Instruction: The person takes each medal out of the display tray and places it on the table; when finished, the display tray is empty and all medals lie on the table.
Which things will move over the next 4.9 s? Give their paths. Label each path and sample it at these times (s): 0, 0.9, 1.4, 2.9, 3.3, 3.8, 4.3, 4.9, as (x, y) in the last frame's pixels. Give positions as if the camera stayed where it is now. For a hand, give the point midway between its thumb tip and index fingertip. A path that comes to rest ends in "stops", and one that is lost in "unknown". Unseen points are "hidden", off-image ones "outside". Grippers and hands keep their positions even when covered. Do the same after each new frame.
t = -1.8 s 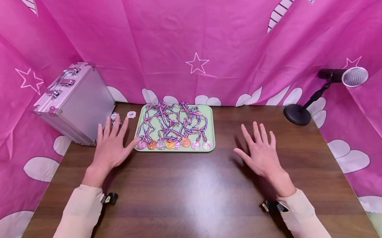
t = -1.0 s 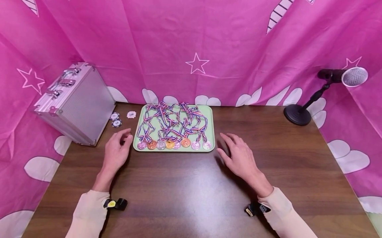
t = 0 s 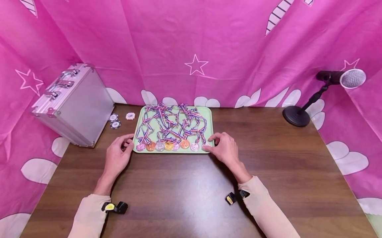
silver medal with striped ribbon: (205, 147) (206, 144) (212, 122) (225, 141) (224, 146) (224, 146) (223, 146) hidden
right hand: (200, 144) (201, 138) (209, 119) (220, 139) (221, 143) (221, 143) (218, 145) (197, 149)

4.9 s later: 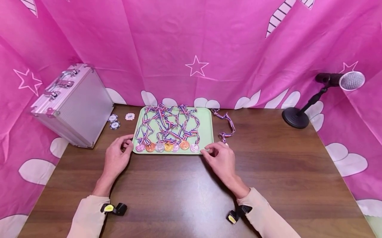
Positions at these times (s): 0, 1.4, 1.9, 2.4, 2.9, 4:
silver medal with striped ribbon: (195, 148) (196, 140) (200, 132) (204, 122) (245, 98) (235, 146)
right hand: (197, 150) (192, 137) (197, 127) (201, 118) (243, 95) (230, 144)

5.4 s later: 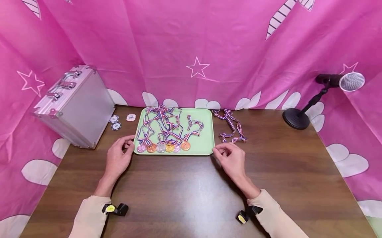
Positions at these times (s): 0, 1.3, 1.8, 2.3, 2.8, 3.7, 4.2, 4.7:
bronze medal with striped ribbon: (186, 146) (195, 144) (196, 145) (201, 132) (228, 111) (243, 134) (243, 148) (242, 149)
right hand: (207, 148) (189, 144) (191, 142) (197, 129) (225, 107) (238, 132) (238, 144) (237, 146)

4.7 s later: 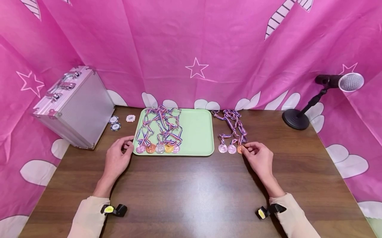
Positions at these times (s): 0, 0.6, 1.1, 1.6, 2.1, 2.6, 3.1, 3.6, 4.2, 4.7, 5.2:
silver medal with striped ribbon: (176, 149) (176, 149) (176, 149) (176, 149) (176, 149) (187, 150) (187, 149) (187, 144) (201, 126) (219, 115) (230, 111)
right hand: (237, 147) (236, 147) (209, 150) (182, 149) (174, 146) (182, 144) (181, 148) (182, 140) (196, 122) (215, 112) (227, 108)

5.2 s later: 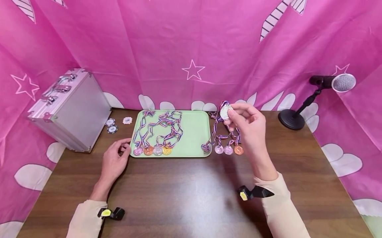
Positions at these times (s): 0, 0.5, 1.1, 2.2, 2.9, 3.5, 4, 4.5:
silver medal with striped ribbon: (226, 112) (268, 102) (257, 110) (247, 150) stops
right hand: (223, 109) (264, 98) (253, 108) (241, 147) (247, 145) (230, 146) (191, 156) (168, 154)

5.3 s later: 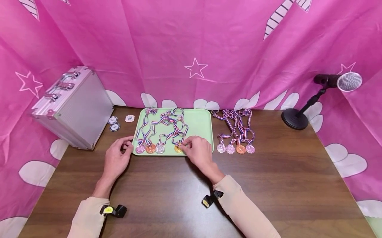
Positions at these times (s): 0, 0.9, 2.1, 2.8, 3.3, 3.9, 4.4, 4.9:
gold medal with striped ribbon: (178, 149) (188, 146) (218, 117) (252, 112) (275, 82) (264, 133) (260, 149) (258, 149)
right hand: (175, 145) (183, 144) (215, 111) (247, 107) (272, 80) (259, 131) (255, 146) (254, 147)

